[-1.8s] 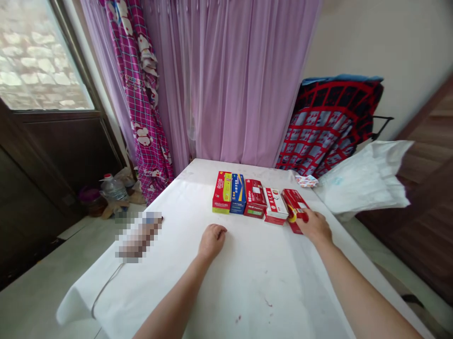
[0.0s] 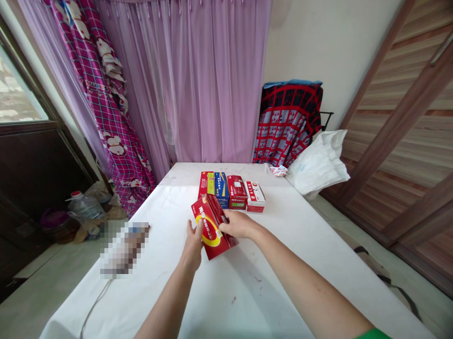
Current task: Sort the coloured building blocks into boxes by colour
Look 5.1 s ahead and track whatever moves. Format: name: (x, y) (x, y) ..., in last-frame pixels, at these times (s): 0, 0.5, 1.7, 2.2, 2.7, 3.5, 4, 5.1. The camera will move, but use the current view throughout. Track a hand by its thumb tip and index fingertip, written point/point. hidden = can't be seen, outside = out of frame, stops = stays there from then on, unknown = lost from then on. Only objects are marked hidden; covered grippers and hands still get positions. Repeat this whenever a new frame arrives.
red carton with yellow ring: (214, 227) (213, 232) (211, 207) (184, 193) (218, 193) (266, 193) (273, 189) (284, 183)
white carton with red stripes: (255, 196) (255, 196) (255, 196) (255, 196) (255, 196) (255, 196) (255, 196) (267, 199)
bunch of yellow building blocks: hidden hidden (235, 229) (235, 227) (222, 225) (220, 230) stops
left hand: (202, 218)/(196, 218) (205, 225)/(212, 232) (219, 204)/(201, 196) (180, 192)/(180, 191) unknown
right hand: (218, 228)/(218, 222) (226, 230)/(224, 232) (245, 237)/(242, 226) (229, 240)/(231, 224) (219, 226)/(223, 215) (293, 193)/(288, 202) unknown

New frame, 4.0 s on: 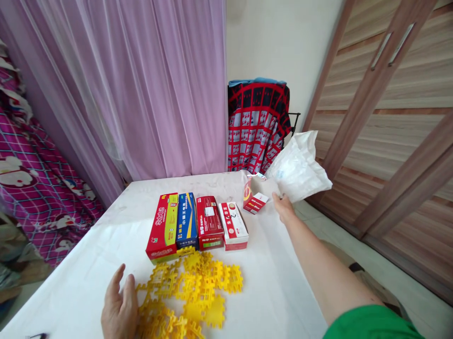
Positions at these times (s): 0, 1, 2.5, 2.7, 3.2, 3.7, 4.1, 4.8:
red carton with yellow ring: (255, 219) (265, 202) stops
white carton with red stripes: (233, 225) (249, 235) (160, 275) (161, 279) (178, 264) (205, 220) (245, 169) (234, 182)
bunch of blue building blocks: hidden hidden hidden hidden (159, 329) (163, 311) (170, 284) (180, 290)
left hand: (130, 275)/(123, 267) (141, 282)/(130, 264) (138, 268)/(161, 269) (139, 268)/(155, 272) (171, 252)/(154, 223) (171, 224)/(165, 192) (168, 299)/(159, 269) (168, 297)/(164, 275)

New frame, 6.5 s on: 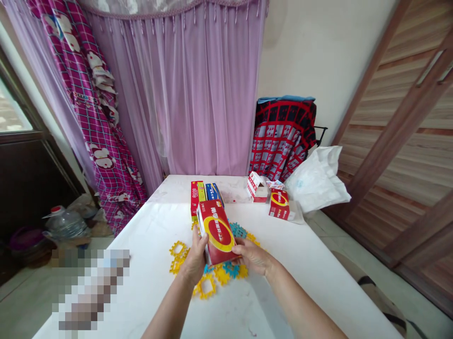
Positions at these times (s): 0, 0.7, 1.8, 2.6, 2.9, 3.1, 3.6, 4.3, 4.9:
red carton with yellow ring and white label: (217, 233) (211, 240) (213, 230) (215, 227) (223, 218) (223, 216) (246, 174) (236, 179) (233, 177)
left hand: (209, 232)/(203, 218) (208, 242)/(206, 226) (205, 228)/(208, 228) (206, 222)/(201, 215) (215, 214)/(203, 198) (219, 207)/(207, 189) unknown
right hand: (232, 251)/(225, 245) (223, 243)/(219, 246) (223, 211)/(217, 217) (230, 213)/(232, 213) (239, 211)/(241, 209) (242, 207)/(242, 207) (256, 184)/(260, 176) (239, 179)/(240, 176) (231, 188)/(229, 188)

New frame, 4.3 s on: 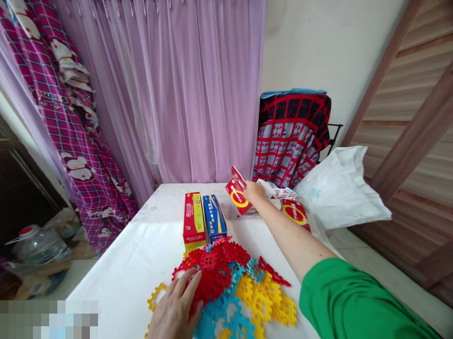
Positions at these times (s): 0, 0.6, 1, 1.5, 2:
bunch of red building blocks: (214, 266) (213, 268) (207, 285) (216, 291) (216, 292)
left hand: (193, 299)/(201, 273) (200, 293)/(200, 272) (196, 305)/(200, 272) (198, 296)/(196, 270) (183, 296)/(181, 268)
right hand: (244, 191)/(244, 187) (235, 205)/(231, 204) (225, 284)/(221, 259) (210, 229)/(217, 221) (224, 221)/(231, 204)

